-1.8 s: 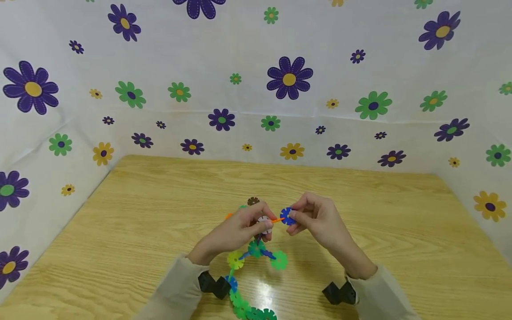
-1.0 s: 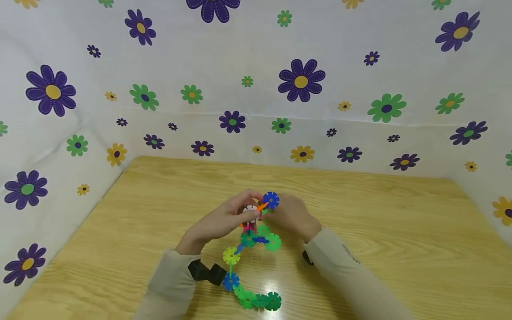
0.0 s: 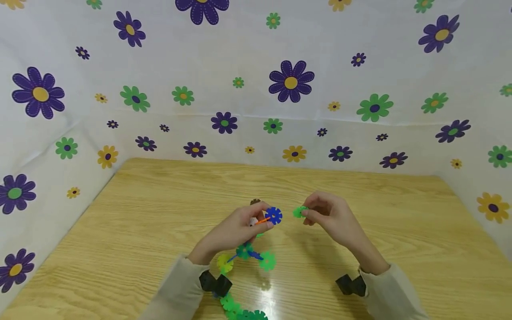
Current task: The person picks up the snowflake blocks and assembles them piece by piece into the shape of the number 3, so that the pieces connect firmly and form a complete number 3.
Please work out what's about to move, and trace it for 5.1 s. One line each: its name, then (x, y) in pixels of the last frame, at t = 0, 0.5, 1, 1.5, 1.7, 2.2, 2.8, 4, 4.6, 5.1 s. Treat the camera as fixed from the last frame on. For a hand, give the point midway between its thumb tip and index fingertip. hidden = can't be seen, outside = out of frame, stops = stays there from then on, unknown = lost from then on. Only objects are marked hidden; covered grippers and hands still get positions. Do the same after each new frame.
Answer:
multicolored snowflake block chain: (244, 252) (245, 256) (242, 255) (239, 256) (242, 254) (249, 246) (250, 242) (236, 246) (242, 254) (241, 257)
light green snowflake block: (300, 212) (293, 216) (293, 217) (288, 221) (289, 217) (294, 212) (296, 211) (273, 200) (279, 209) (285, 216)
light green snowflake block: (259, 235) (259, 235) (259, 235) (259, 235) (259, 235) (259, 235) (259, 235) (263, 229) (302, 213) (314, 218)
left hand: (277, 217) (279, 224) (279, 223) (276, 223) (276, 218) (273, 211) (273, 208) (263, 202) (274, 210) (278, 215)
right hand: (302, 210) (296, 214) (295, 215) (291, 220) (293, 219) (297, 214) (299, 213) (264, 228) (301, 209) (293, 212)

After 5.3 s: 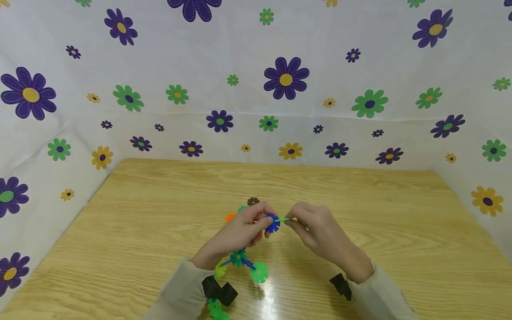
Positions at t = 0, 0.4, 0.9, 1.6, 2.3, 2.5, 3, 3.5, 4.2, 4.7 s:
multicolored snowflake block chain: (238, 258) (234, 253) (238, 257) (241, 262) (244, 264) (249, 265) (249, 263) (244, 258) (246, 263) (244, 265)
light green snowflake block: (284, 220) (303, 206) (281, 218) (279, 220) (282, 218) (283, 217) (283, 215) (287, 214) (283, 215) (280, 219)
light green snowflake block: (316, 214) (327, 212) (302, 229) (299, 229) (303, 227) (306, 224) (309, 223) (306, 222) (304, 223) (309, 220)
left hand: (275, 217) (266, 207) (270, 210) (272, 212) (275, 212) (277, 213) (275, 211) (270, 207) (274, 211) (277, 213)
right hand: (286, 220) (306, 212) (286, 224) (285, 226) (285, 224) (285, 222) (286, 218) (289, 215) (285, 218) (282, 223)

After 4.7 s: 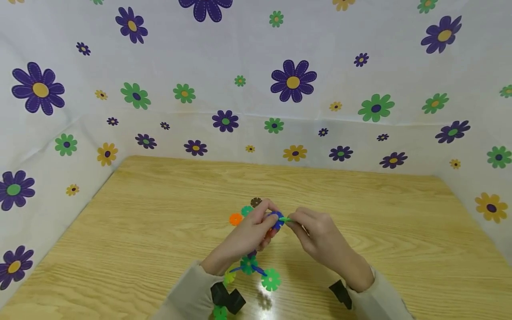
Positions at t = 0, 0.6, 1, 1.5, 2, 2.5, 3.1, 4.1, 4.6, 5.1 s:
multicolored snowflake block chain: (248, 265) (254, 263) (256, 261) (256, 266) (257, 266) (258, 270) (254, 265) (250, 268) (252, 274) (252, 276)
light green snowflake block: (286, 220) (280, 212) (275, 211) (280, 215) (283, 215) (283, 220) (274, 214) hidden hidden hidden
light green snowflake block: (314, 222) (318, 220) (320, 219) (299, 214) (295, 215) (292, 219) (283, 214) (275, 211) (277, 216) (278, 219)
brown snowflake block: (256, 203) (256, 203) (256, 203) (256, 203) (256, 203) (256, 203) (256, 203) (278, 201) (297, 211) (293, 220)
left hand: (282, 214) (274, 209) (274, 208) (279, 213) (279, 213) (281, 216) (277, 210) (273, 213) (274, 217) (272, 218)
right hand: (287, 224) (300, 212) (301, 220) (299, 209) (299, 210) (296, 215) (288, 203) (277, 207) (301, 212) (298, 220)

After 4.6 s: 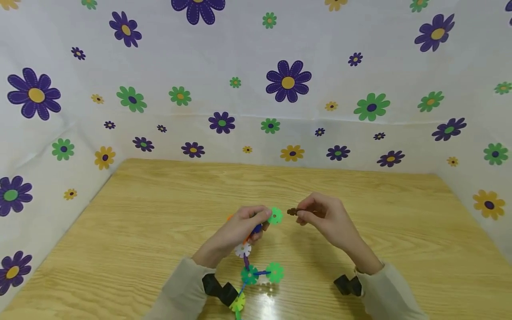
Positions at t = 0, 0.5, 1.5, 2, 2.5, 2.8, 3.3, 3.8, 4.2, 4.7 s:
multicolored snowflake block chain: (250, 275) (249, 277) (253, 279) (245, 275) (236, 272) (239, 275) (249, 279) (253, 280) (258, 284) (245, 275)
light green snowflake block: hidden hidden hidden (248, 219) (235, 218) hidden hidden hidden hidden hidden
light green snowflake block: (274, 216) (275, 219) (276, 217) (258, 212) (245, 209) (251, 213) (257, 212) (261, 214) (264, 216) (247, 211)
brown snowflake block: (293, 212) (289, 220) (288, 221) (269, 213) (257, 210) (261, 212) (268, 214) (272, 213) (274, 216) (258, 211)
teal snowflake block: (244, 212) (244, 212) (244, 212) hidden hidden hidden (287, 215) (283, 215) (283, 218) (268, 211)
left hand: (271, 217) (269, 218) (271, 217) (257, 210) (252, 205) (258, 209) (264, 209) (266, 210) (269, 212) (255, 206)
right hand: (297, 212) (294, 220) (289, 226) (285, 215) (245, 212) (260, 214) (289, 211) (285, 210) (286, 213) (275, 202)

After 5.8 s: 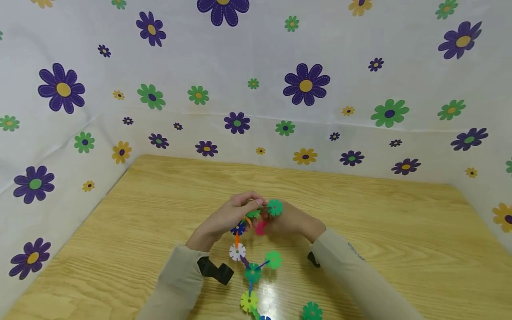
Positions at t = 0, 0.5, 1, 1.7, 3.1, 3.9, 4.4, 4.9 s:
multicolored snowflake block chain: (253, 272) (256, 277) (261, 283) (260, 284) (251, 275) (249, 278) (253, 283) (258, 291)
light green snowflake block: (254, 211) (255, 211) (260, 213) (262, 214) (248, 209) (241, 213) (253, 216) hidden
teal snowflake block: (274, 208) (279, 210) (283, 214) (285, 217) (270, 211) (264, 209) (272, 217) (276, 221)
pink snowflake block: (260, 228) (299, 219) (298, 217) (301, 217) (284, 212) (276, 207) (285, 217) (289, 221)
orange snowflake block: hidden hidden hidden hidden (246, 223) (252, 223) (291, 226) (312, 217)
left hand: (266, 202) (274, 207) (281, 206) (284, 210) (269, 205) (265, 204) (276, 218) (279, 221)
right hand: (267, 224) (299, 220) (300, 222) (300, 220) (288, 206) (255, 221) (291, 224) (309, 213)

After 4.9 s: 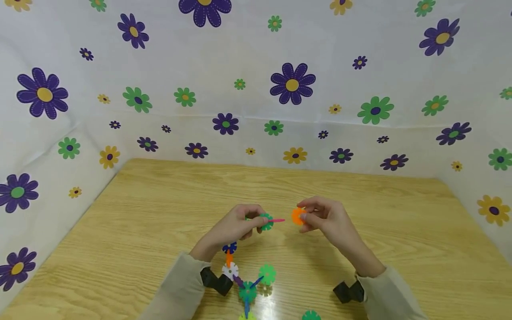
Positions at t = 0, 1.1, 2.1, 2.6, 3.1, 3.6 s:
multicolored snowflake block chain: (248, 292) (255, 285) (292, 223) (302, 219) (303, 226) (307, 225)
light green snowflake block: hidden (254, 220) (338, 239) (329, 261) hidden hidden
brown snowflake block: hidden (266, 219) (336, 247) (320, 267) (302, 282) (293, 276)
teal snowflake block: (266, 221) (276, 219) (333, 257) (310, 272) (290, 285) (282, 276)
pink snowflake block: (277, 220) (288, 220) (331, 266) (300, 275) (278, 285) (271, 273)
orange snowflake block: (299, 216) (298, 220) (326, 278) (290, 280) (268, 287) (261, 273)
left hand: (268, 221) (268, 208) (260, 238) (260, 199) (286, 229) (290, 229)

